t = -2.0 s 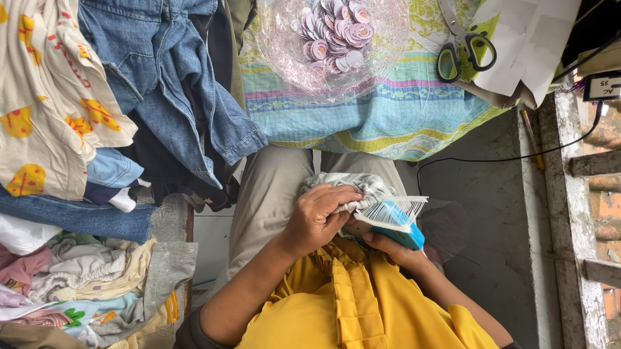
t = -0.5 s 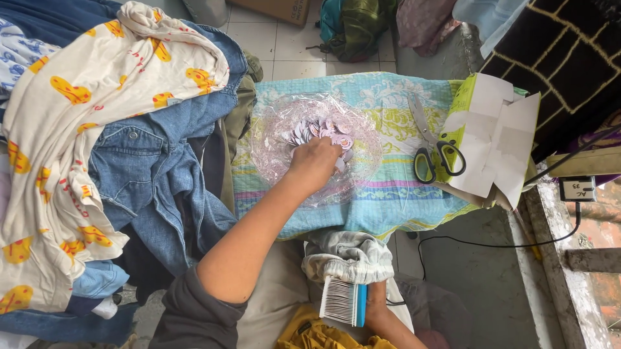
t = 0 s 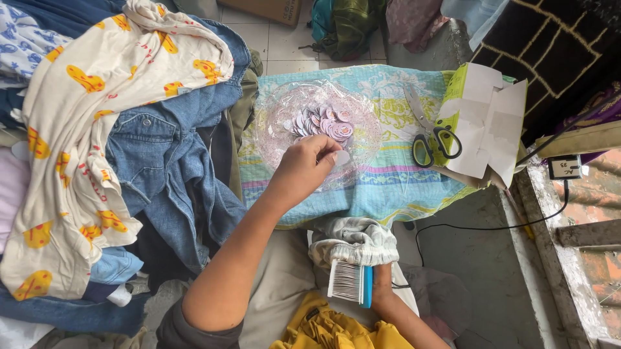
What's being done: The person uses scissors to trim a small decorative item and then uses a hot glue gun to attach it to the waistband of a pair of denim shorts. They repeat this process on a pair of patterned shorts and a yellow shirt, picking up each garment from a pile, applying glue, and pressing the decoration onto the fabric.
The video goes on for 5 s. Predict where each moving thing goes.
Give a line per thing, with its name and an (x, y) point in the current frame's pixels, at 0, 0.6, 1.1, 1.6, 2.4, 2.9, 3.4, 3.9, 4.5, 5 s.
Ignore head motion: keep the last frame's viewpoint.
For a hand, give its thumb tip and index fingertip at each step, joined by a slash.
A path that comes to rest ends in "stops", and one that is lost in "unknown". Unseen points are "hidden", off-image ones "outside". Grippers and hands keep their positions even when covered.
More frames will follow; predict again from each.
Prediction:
blue tagging gun: (365, 285) (350, 303) (345, 298) (349, 300) (342, 311) (357, 304) (364, 293) (360, 288) (351, 283) (407, 257)
grey and white striped shorts: (353, 243) (344, 253) (341, 260) (343, 260) (336, 268) (337, 267) (338, 257) (336, 256) (334, 254) (319, 260)
small round paper tag: (342, 158) (296, 241) (308, 255) (311, 258) (308, 259) hidden hidden hidden hidden hidden
left hand: (331, 157)/(337, 152) (295, 245)/(294, 239) (301, 258)/(300, 254) (304, 260)/(304, 259) (303, 260)/(301, 261) (307, 268)/(313, 262) (324, 280)/(319, 258) (317, 268)/(318, 257) (310, 261)/(310, 250) (272, 242)/(269, 228)
right hand: (374, 240)/(375, 239) (339, 267)/(341, 264) (350, 277)/(352, 274) (358, 281)/(360, 277) (325, 296)/(330, 291) (323, 299)/(327, 301) (332, 295)/(334, 300) (327, 290)/(326, 292) (318, 288)/(316, 289) (374, 280)/(376, 254)

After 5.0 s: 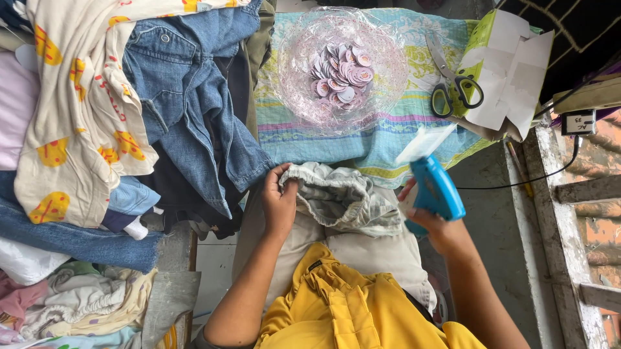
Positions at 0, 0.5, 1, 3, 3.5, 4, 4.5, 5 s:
blue tagging gun: (434, 189) (421, 91) (412, 99) hidden hidden hidden hidden (405, 114)
grey and white striped shorts: (340, 198) (341, 196) (344, 197) hidden hidden hidden (158, 40) (158, 40)
lime yellow shirt: hidden hidden hidden outside outside outside outside (177, 243)
left hand: (292, 179)/(290, 165) (306, 180)/(298, 158) (309, 185)/(294, 156) (79, 291)/(69, 283) (41, 298)/(22, 289) (19, 321)/(2, 323) outside (76, 301)/(68, 226)
right hand: (399, 211)/(401, 189) (404, 107)/(439, 89) (403, 117)/(427, 97) unknown

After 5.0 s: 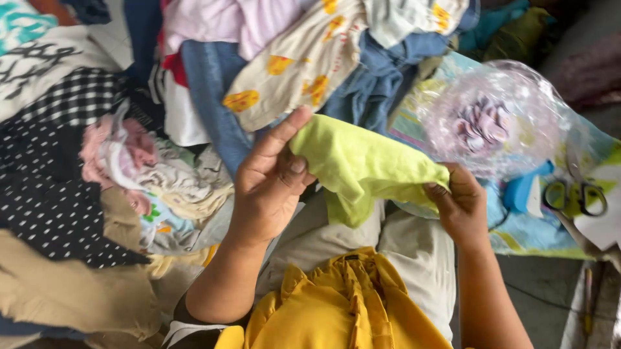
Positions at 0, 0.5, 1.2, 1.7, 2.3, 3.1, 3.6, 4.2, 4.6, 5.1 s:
lime yellow shirt: (364, 167) (449, 183) (491, 189) (399, 237) (413, 241) (407, 239) (433, 245) (446, 243) (463, 249) (484, 263)
left hand: (300, 163)/(305, 112) (334, 136)/(334, 96) (358, 136)/(370, 111) (305, 235)/(307, 226) (342, 204)/(338, 197) (374, 197)/(369, 190) (400, 211)/(403, 208) (437, 222)/(439, 218) (453, 237)/(446, 232) (456, 227)/(454, 235)
right hand: (427, 185)/(429, 171) (548, 230)/(504, 199) (589, 187)/(575, 203) (448, 287)/(442, 283) (495, 263)/(490, 264) (407, 244)/(413, 232) (429, 219)/(428, 218) (456, 218)/(449, 227) (464, 221)/(455, 233) (518, 205)/(520, 203)

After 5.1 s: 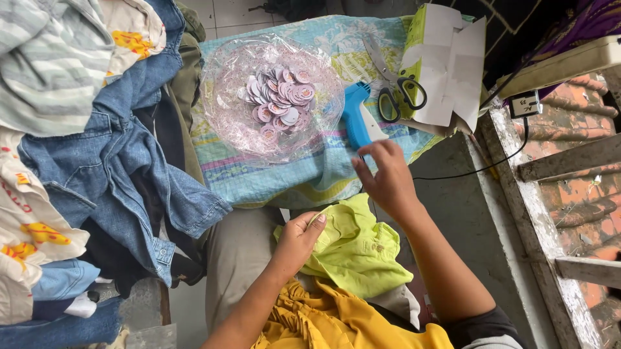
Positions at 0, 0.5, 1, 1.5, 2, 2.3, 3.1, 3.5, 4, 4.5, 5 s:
blue tagging gun: (359, 116) (371, 102) (398, 264) (355, 261) (355, 257) (357, 257) (353, 245) (338, 237) (337, 229) stops
lime yellow shirt: (355, 246) (358, 241) (344, 242) (355, 237) (364, 235) (367, 234) (360, 241) (351, 238) stops
left hand: (325, 217)/(333, 219) (330, 214)/(335, 213) (323, 212)/(328, 206) (321, 213)/(327, 208) (330, 221)/(331, 217) (331, 221)/(332, 220) (318, 212)/(326, 206) (280, 116)/(293, 109) (288, 102)/(298, 95) (294, 111)/(295, 88) (285, 107)/(291, 93)
right hand: (355, 159)/(358, 153) (364, 121)/(382, 105) (373, 266)/(368, 232) (345, 271)/(346, 236) (344, 265)/(347, 233) (344, 256)/(347, 229) (341, 241)/(350, 217) (327, 234)/(341, 209) (327, 231)/(341, 204) stops

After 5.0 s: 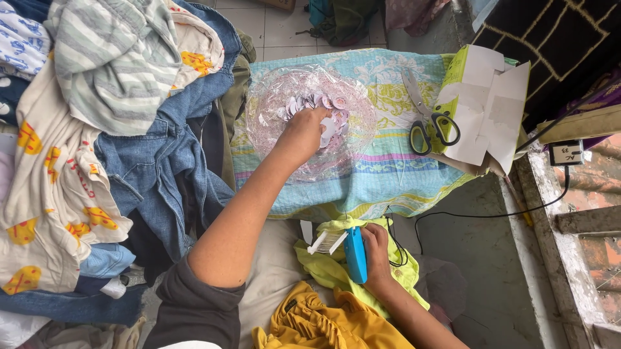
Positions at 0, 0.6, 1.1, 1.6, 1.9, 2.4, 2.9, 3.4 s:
blue tagging gun: (355, 254) (363, 258) (360, 264) (359, 264) (357, 265) (361, 265) (360, 263) (373, 252)
small round paper tag: (327, 124) (338, 176) (336, 213) (334, 211) (337, 217) (336, 218) (338, 220) hidden
left hand: (319, 130)/(327, 118) (336, 176)/(327, 185) (335, 217)/(326, 224) (333, 216)/(328, 220) (340, 216)/(339, 210) (333, 218)/(330, 216) (334, 221)/(332, 219) (340, 243)/(343, 216)
right hand: (345, 251)/(361, 228) (350, 251)/(367, 229) (349, 256)/(364, 234) (347, 257)/(362, 234) (343, 265)/(357, 235) (344, 262)/(355, 241) (342, 261)/(353, 241) (347, 260)/(346, 250)

